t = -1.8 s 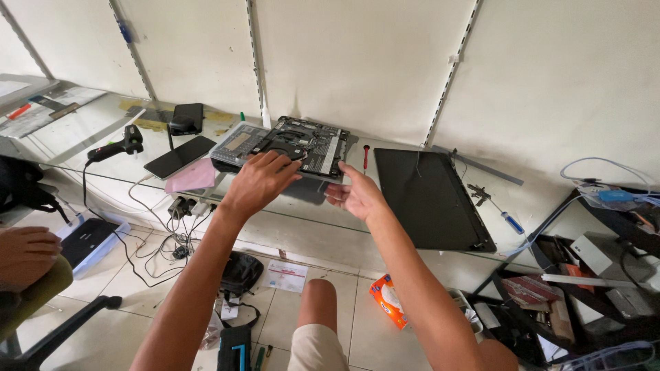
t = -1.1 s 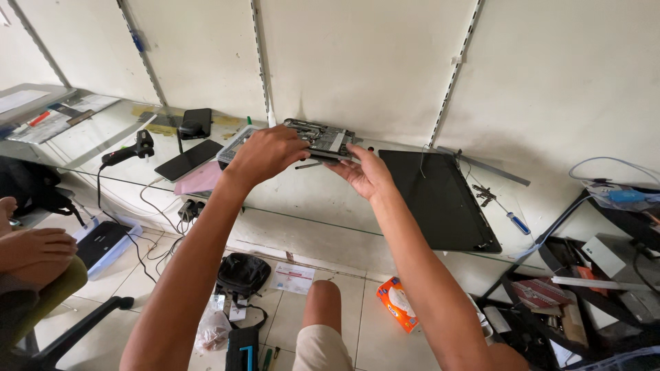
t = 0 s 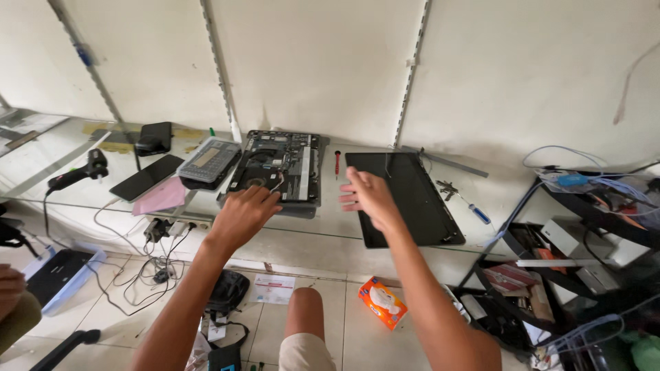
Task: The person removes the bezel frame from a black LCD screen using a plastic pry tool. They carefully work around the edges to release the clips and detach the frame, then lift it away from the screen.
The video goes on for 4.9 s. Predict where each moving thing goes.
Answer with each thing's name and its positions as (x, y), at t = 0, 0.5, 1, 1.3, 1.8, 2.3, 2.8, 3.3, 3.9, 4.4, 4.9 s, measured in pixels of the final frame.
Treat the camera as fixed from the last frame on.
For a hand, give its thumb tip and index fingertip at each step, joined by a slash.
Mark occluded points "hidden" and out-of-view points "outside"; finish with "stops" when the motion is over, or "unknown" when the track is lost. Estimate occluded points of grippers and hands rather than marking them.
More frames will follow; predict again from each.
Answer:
black laptop LCD screen with bezel: (406, 197) (406, 197) (404, 198) (411, 180) (420, 163) (402, 188) stops
small triangular plastic pry pick: hidden hidden hidden (416, 213) (416, 213) (422, 220) (427, 228) (434, 228) (468, 206) (462, 200) (463, 206)
left hand: (278, 207)/(277, 199) (289, 218)/(288, 207) (372, 240)/(383, 223) (386, 208)/(393, 194) (389, 180)/(390, 171) (368, 224)/(372, 207) (367, 229)/(372, 206) (360, 229)/(366, 206) (356, 236)/(367, 212) (422, 231)/(423, 211) (435, 221)/(435, 215)
right hand: (352, 167)/(351, 176) (455, 199)/(461, 208) (457, 209)/(456, 212) (473, 182)/(468, 184) (447, 206)/(446, 199) (412, 245)/(408, 233) (428, 230)/(424, 227) (435, 227)/(431, 228) (473, 201)/(467, 206) (462, 198)/(460, 196) (464, 208)/(461, 202)

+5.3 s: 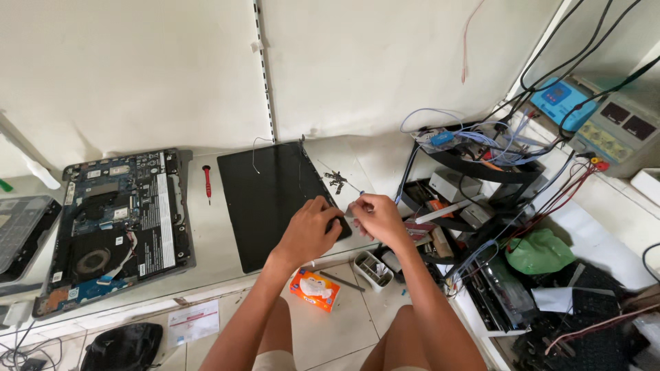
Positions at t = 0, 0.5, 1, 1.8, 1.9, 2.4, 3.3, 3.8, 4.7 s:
small triangular plastic pry pick: (351, 210) (349, 212) (347, 212) (353, 214) (354, 213) (352, 236) (320, 253) (298, 261) (300, 258)
left hand: (335, 220)/(339, 217) (342, 235)/(340, 218) (342, 245)/(338, 220) (329, 243)/(322, 215) (318, 245)/(310, 230) (321, 247)/(316, 248) (308, 252)/(308, 248) (292, 260)/(294, 255) (293, 258)/(301, 250)
right hand: (354, 207)/(351, 213) (351, 210)/(351, 218) (350, 211)/(350, 220) (354, 213)/(352, 221) (354, 213)/(352, 220) (356, 234)/(353, 232) (334, 249)/(323, 249) (314, 256)/(303, 256) (311, 263)/(307, 261)

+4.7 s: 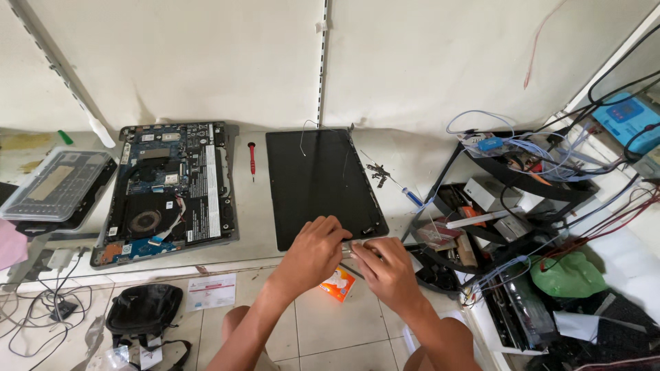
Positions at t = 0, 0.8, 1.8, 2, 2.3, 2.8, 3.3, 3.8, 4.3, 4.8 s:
small triangular plastic pry pick: (348, 246) (361, 245) (373, 237) (360, 241) (359, 241) (360, 244) (356, 238) (355, 239) (351, 240) (342, 239)
left hand: (337, 246)/(346, 239) (352, 231)/(357, 232) (385, 227)/(372, 227) (386, 227)/(372, 229) (378, 224)/(361, 224) (372, 228)/(364, 229) (341, 239)/(341, 234) (343, 235)/(337, 236) (348, 238)/(338, 237) (327, 242)/(323, 242)
right hand: (357, 253)/(353, 250) (365, 254)/(362, 242) (375, 245)/(377, 232) (366, 246)/(368, 236) (365, 247)/(363, 238) (365, 247)/(360, 241) (366, 247)/(360, 244) (366, 249)/(359, 247) (360, 249)/(353, 248) (350, 250)/(344, 249)

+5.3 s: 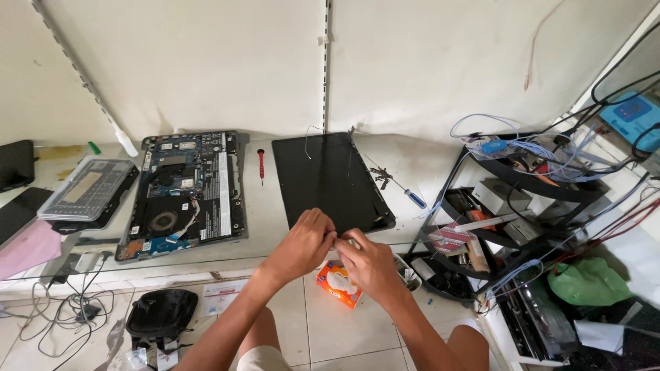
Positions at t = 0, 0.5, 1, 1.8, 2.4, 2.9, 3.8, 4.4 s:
small triangular plastic pry pick: (336, 239) (313, 239) (311, 242) hidden hidden (314, 234) (322, 234) (316, 235)
left hand: (332, 235)/(327, 237) (302, 247)/(304, 235) (313, 251)/(290, 246) (296, 242)/(298, 240) (297, 242)/(295, 243) (306, 244)/(303, 244) (295, 246)/(301, 235) (292, 250)/(294, 239)
right hand: (344, 249)/(332, 247) (323, 247)/(317, 248) (310, 240)/(307, 234) (309, 241)/(311, 238) (309, 240)/(310, 238) (321, 245)/(315, 242) stops

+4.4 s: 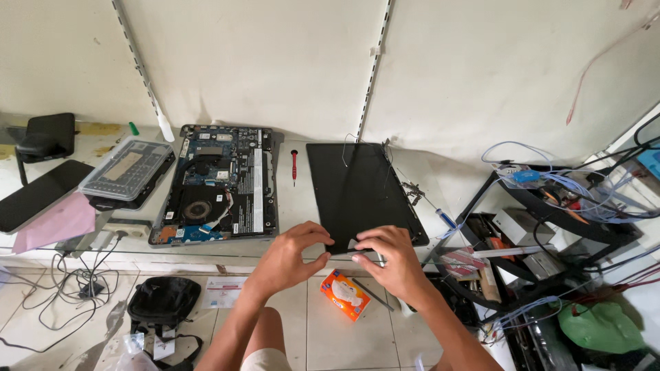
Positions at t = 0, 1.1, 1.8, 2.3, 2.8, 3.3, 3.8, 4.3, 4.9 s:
black laptop LCD screen with bezel: (362, 195) (359, 196) (363, 195) (363, 195) (365, 195) (366, 197) (368, 201) (371, 212) (374, 241)
small triangular plastic pry pick: (353, 245) (343, 250) (339, 254) (328, 255) (347, 259) (404, 267) (407, 273) (442, 276) (477, 269)
left hand: (329, 257)/(332, 246) (325, 254)/(331, 245) (326, 253)/(331, 247) (324, 252)/(329, 249) (328, 232)/(339, 230) (331, 155)/(325, 146) (325, 144)/(313, 143) (302, 149)/(294, 163) (290, 234)/(288, 216)
right hand: (356, 256)/(357, 252) (351, 258)/(344, 259) (344, 257)/(339, 257) (339, 261)/(336, 260) (351, 264)/(347, 259) (404, 268)/(401, 267) (415, 269)/(407, 271) (451, 276)/(448, 274) (485, 263)/(481, 263)

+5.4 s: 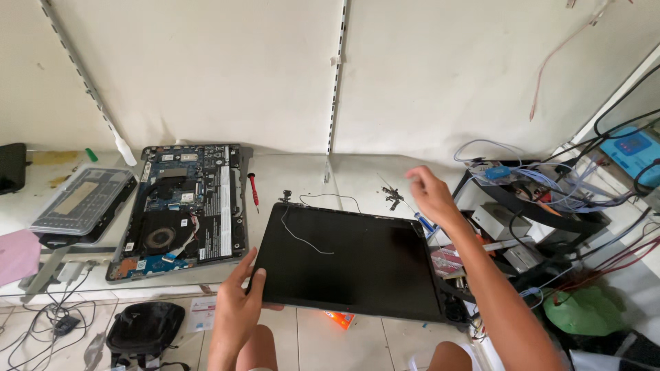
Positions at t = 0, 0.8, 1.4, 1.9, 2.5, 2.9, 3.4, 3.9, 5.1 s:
black laptop LCD screen with bezel: (349, 260) (342, 253) (344, 253) (344, 253) (334, 258) (332, 256) (342, 256) (346, 255) (357, 233)
blue-handled screwdriver: (421, 218) (421, 218) (421, 218) (421, 218) (419, 216) (418, 214) (416, 211) (377, 179) (394, 182)
dark metal laptop hinge: (393, 197) (393, 197) (393, 197) (393, 197) (393, 197) (393, 197) (393, 197) (354, 175) (361, 175)
left hand: (260, 272)/(255, 250) (260, 269)/(253, 247) (261, 269)/(253, 246) (262, 271)/(254, 248) (260, 271)/(251, 250) (258, 273)/(253, 251) (262, 273)/(256, 251) (263, 271)/(256, 251) (325, 278)/(274, 241)
right hand: (415, 183)/(410, 179) (377, 177)/(376, 181) (396, 180)/(395, 186) (392, 183)/(393, 189) (290, 164)/(297, 168) (279, 164)/(282, 166) (408, 210)/(418, 214) (379, 183)/(382, 185) (437, 272)/(441, 255)

